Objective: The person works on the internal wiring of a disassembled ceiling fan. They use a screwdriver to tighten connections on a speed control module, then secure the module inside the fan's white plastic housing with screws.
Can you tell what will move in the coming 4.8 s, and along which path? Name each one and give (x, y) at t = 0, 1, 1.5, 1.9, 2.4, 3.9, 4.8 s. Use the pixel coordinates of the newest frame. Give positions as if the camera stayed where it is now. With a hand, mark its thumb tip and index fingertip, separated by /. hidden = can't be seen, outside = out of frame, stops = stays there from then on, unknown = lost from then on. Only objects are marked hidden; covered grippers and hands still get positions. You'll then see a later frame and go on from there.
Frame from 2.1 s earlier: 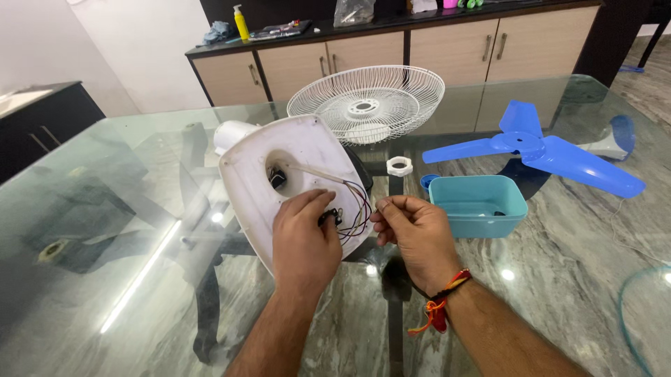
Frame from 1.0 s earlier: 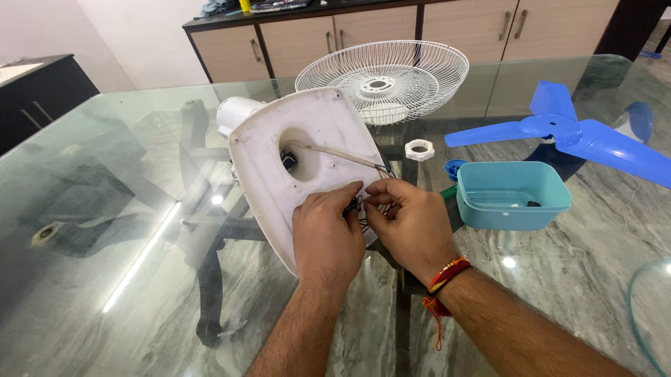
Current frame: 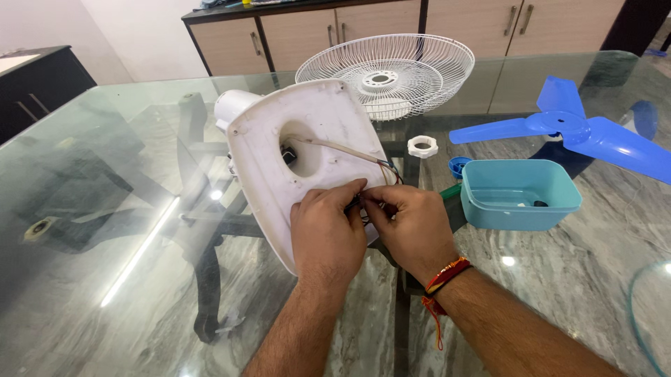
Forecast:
green-handled screwdriver: (451, 192) (451, 192) (434, 199) (425, 186) (435, 180) (530, 141) (464, 221)
teal plastic container: (520, 194) (520, 194) (541, 188) (547, 189) stops
right hand: (366, 203)/(364, 194) (429, 171)/(423, 165) (448, 210)/(428, 198) (438, 194)/(428, 189) (424, 197)/(431, 183) (505, 165)/(507, 145) (406, 228)/(408, 215)

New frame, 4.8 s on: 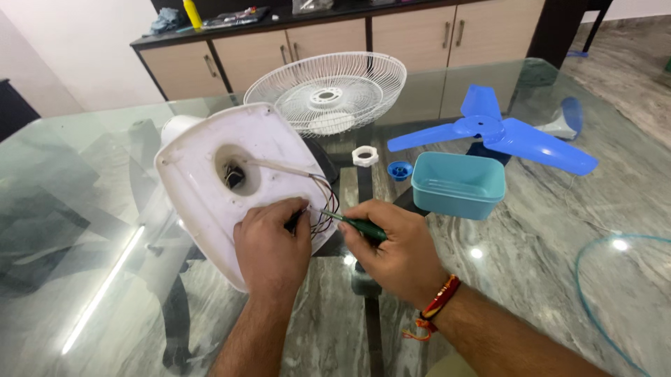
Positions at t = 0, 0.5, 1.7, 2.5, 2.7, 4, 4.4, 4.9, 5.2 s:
green-handled screwdriver: (354, 223) (344, 227) (333, 220) (332, 217) (335, 216) (334, 214) (335, 211) (342, 211) (340, 211)
right hand: (345, 234)/(347, 222) (338, 234)/(334, 219) (322, 227)/(337, 220) (323, 223)/(336, 224) (327, 219)/(336, 210) (322, 220)/(340, 215) (321, 219)/(348, 218) (324, 217)/(362, 226) (322, 221)/(367, 228)

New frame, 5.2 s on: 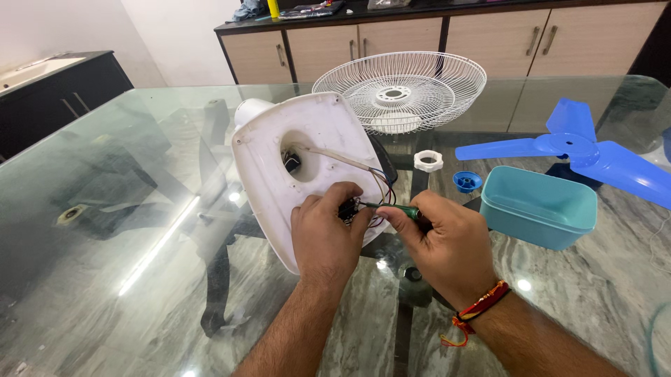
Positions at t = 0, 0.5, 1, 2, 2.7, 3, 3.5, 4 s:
green-handled screwdriver: (401, 210) (401, 211) (401, 213) (393, 209) (389, 210) (391, 210) (394, 208) (414, 201)
left hand: (368, 212)/(355, 196) (371, 211)/(360, 202) (370, 212)/(362, 205) (369, 211)/(362, 204) (369, 218)/(354, 180) (363, 214)/(351, 180) (355, 211)/(350, 184) (352, 213)/(351, 186)
right hand: (381, 218)/(424, 233) (383, 213)/(418, 233) (379, 213)/(397, 211) (381, 216)/(390, 203) (387, 224)/(387, 205) (388, 219)/(391, 210) (385, 210)/(394, 210) (417, 200)/(420, 207)

